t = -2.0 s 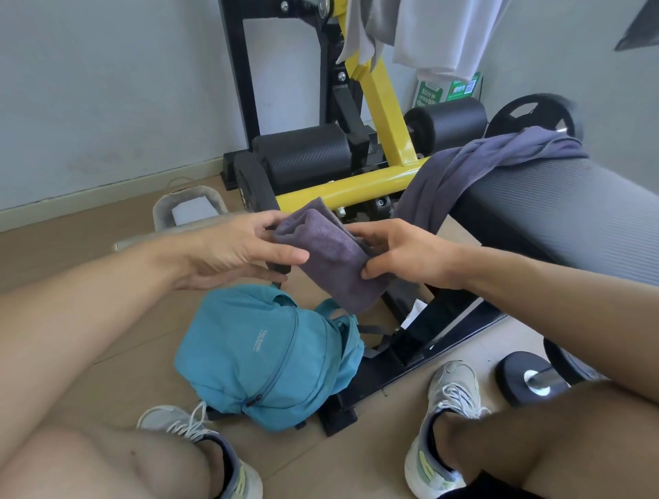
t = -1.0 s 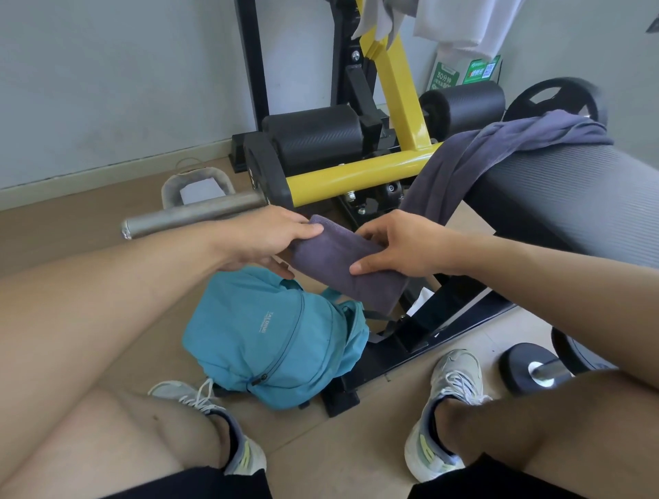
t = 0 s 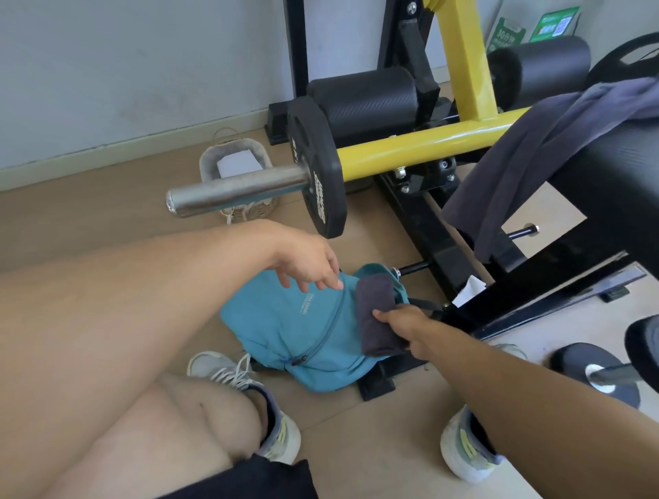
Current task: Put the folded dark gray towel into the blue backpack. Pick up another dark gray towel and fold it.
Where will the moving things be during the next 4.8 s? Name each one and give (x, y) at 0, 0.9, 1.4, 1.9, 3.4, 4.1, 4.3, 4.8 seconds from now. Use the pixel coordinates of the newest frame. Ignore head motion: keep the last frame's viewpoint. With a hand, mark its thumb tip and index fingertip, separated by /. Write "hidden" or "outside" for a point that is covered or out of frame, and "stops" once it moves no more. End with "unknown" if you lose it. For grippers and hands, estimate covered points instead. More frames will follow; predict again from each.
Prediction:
dark gray towel: (378, 314) (332, 271) (355, 329) (323, 307) (307, 310) hidden hidden hidden
dark gray towel: (546, 134) (546, 134) (546, 134) (546, 134) (546, 134) (546, 134) (546, 134) (561, 128)
blue backpack: (307, 327) (303, 314) (309, 309) (313, 302) (311, 305) (320, 325) stops
left hand: (343, 285)/(337, 276) (297, 288)/(304, 278) (280, 259)/(274, 273) (296, 271)/(304, 281) (283, 285)/(289, 278) (359, 245)/(374, 241) (407, 214)/(422, 183) (437, 217)/(451, 166)
right hand: (371, 311)/(381, 316) (327, 269)/(306, 270) (353, 330)/(359, 334) (323, 302)/(323, 303) (312, 315)/(330, 295) (419, 172)/(419, 130) (525, 71)/(526, 11) (556, 141)/(562, 112)

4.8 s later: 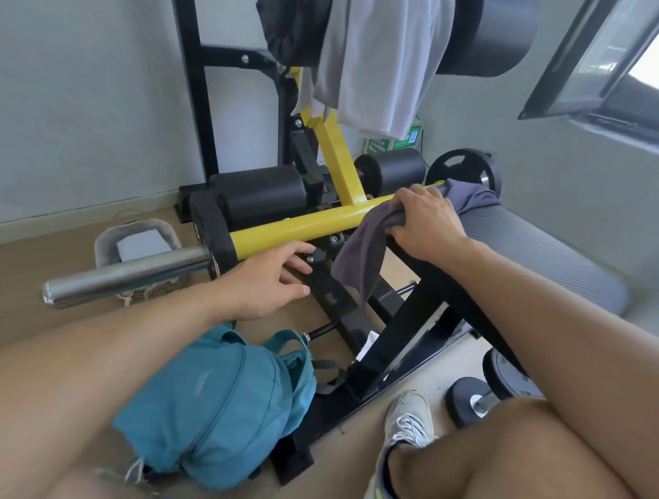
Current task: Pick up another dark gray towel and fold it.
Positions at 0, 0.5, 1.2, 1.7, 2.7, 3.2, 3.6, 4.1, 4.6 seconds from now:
dark gray towel: (387, 218) (316, 242) (287, 333) (281, 290) (280, 297) (268, 304) (250, 305) (256, 320) (281, 326)
left hand: (311, 287)/(319, 246) (310, 273)/(305, 254) (291, 260)/(280, 285) (192, 192)/(200, 213) (304, 274)/(298, 254) (274, 254)/(253, 229) (280, 257)/(264, 220) (264, 226)/(263, 238) (284, 272)/(278, 237)
right hand: (391, 225)/(392, 206) (308, 263)/(319, 241) (309, 289)/(310, 283) (349, 295)/(354, 291) (294, 247)/(294, 250) (310, 253)/(303, 246) (277, 271)/(275, 243) (282, 248)/(277, 255) (285, 242)/(283, 249)

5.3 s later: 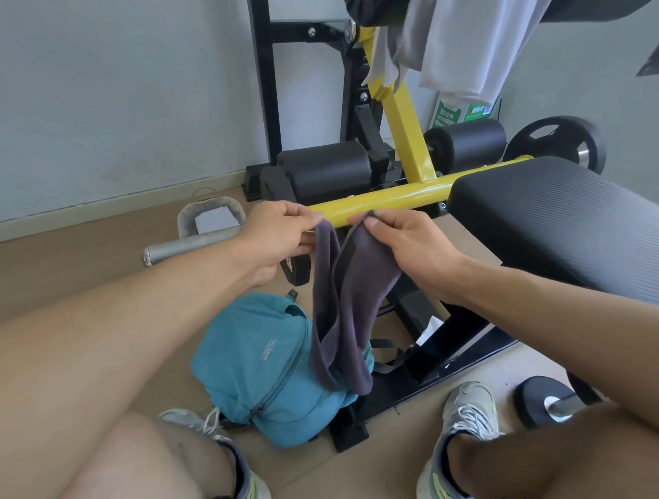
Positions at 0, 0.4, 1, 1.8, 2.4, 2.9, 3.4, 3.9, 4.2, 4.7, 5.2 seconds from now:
dark gray towel: (346, 300) (356, 312) (352, 315) (344, 323) (334, 290) (333, 286) (334, 303) (340, 300) (347, 316) (340, 318) (333, 307)
left hand: (320, 217)/(317, 219) (338, 224)/(343, 217) (331, 221)/(349, 221) (344, 251)/(347, 230) (265, 229)/(270, 214) (261, 220)/(265, 220) (304, 206)/(301, 216) (344, 227)/(346, 232) (363, 243)/(355, 237) (360, 259)/(345, 255) (317, 239)/(311, 241)
right hand: (369, 219)/(348, 224) (344, 233)/(354, 235) (348, 233)/(356, 236) (345, 253)/(352, 253) (410, 273)/(413, 251) (412, 249)/(422, 267) (379, 241)/(367, 243) (354, 242)/(356, 242) (359, 236)/(365, 239) (350, 251)/(360, 248) (377, 291)/(394, 282)

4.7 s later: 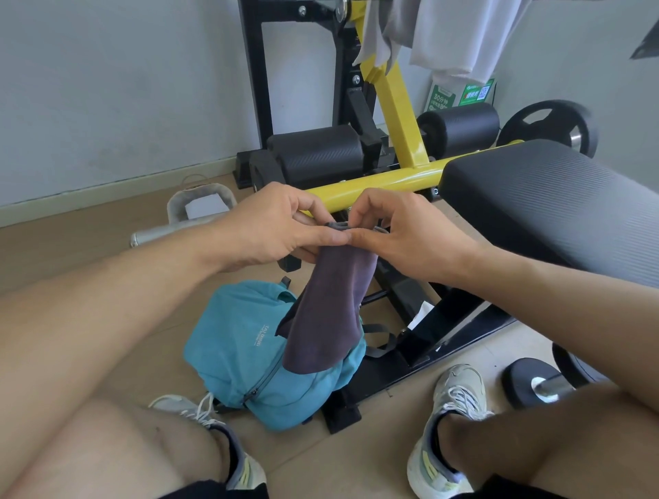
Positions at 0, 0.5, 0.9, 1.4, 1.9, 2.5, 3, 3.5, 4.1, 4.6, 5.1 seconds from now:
dark gray towel: (329, 300) (323, 291) (344, 268) (286, 300) (311, 284) (313, 268) (328, 273) (330, 292) (329, 287) (335, 281) (352, 274)
left hand: (349, 240)/(334, 237) (307, 222)/(301, 224) (309, 203)/(305, 211) (326, 252)/(312, 231) (329, 256)/(346, 238) (262, 199)/(268, 197) (293, 210)/(295, 227) (354, 227)/(354, 252) (321, 283)/(337, 248) (331, 264)/(333, 251) (337, 278)/(334, 269)
right hand: (339, 234)/(350, 231) (367, 273)/(385, 264) (375, 230)/(379, 200) (327, 349)/(297, 331) (344, 300)/(332, 256) (387, 312)/(380, 304) (374, 252)/(372, 263) (353, 239)/(344, 225) (348, 246)/(348, 242) (374, 291)/(371, 261) (359, 253)/(348, 251)

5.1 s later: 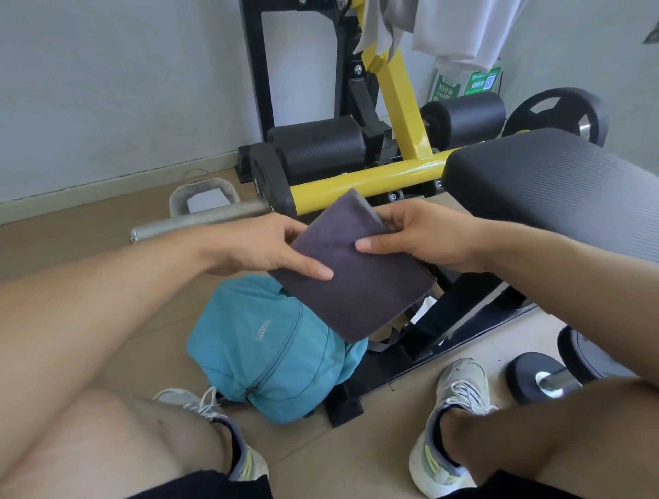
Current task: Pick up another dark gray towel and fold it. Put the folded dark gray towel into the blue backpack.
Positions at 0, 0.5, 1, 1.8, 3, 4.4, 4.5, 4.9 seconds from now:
dark gray towel: (352, 268) (359, 278) (345, 267) (347, 271) (343, 308) hidden hidden hidden
blue backpack: (275, 347) (275, 347) (275, 347) (275, 347) (273, 329) (276, 332) (276, 331) (289, 273)
left hand: (336, 272)/(333, 262) (323, 253)/(332, 265) (348, 230)/(332, 250) (328, 216)/(315, 254) (268, 340)/(270, 330) (321, 352)/(310, 367) (335, 372)/(323, 363) (346, 282)/(335, 284)
right hand: (359, 246)/(348, 244) (371, 269)/(364, 248) (344, 291)/(339, 258) (348, 261)/(334, 233) (348, 295)/(350, 281) (351, 323)/(346, 298) (354, 310)/(349, 287) (328, 245)/(323, 221)

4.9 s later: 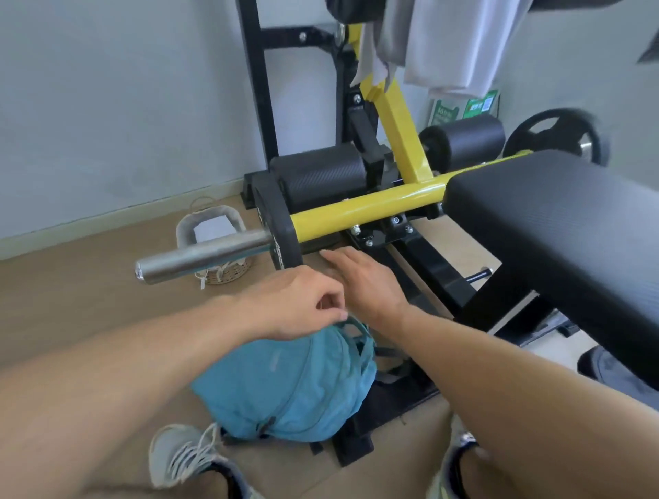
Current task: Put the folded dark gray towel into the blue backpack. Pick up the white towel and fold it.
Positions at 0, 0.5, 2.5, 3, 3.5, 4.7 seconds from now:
white towel: (460, 41) (460, 41) hidden outside outside (348, 257)
light gray towel: (389, 37) (389, 37) outside outside outside outside
left hand: (348, 313)/(337, 315) (352, 141)/(352, 123) outside outside (415, 10)/outside (348, 154)/(359, 196)
right hand: (330, 274)/(325, 249) (410, 30)/(450, 10) unknown

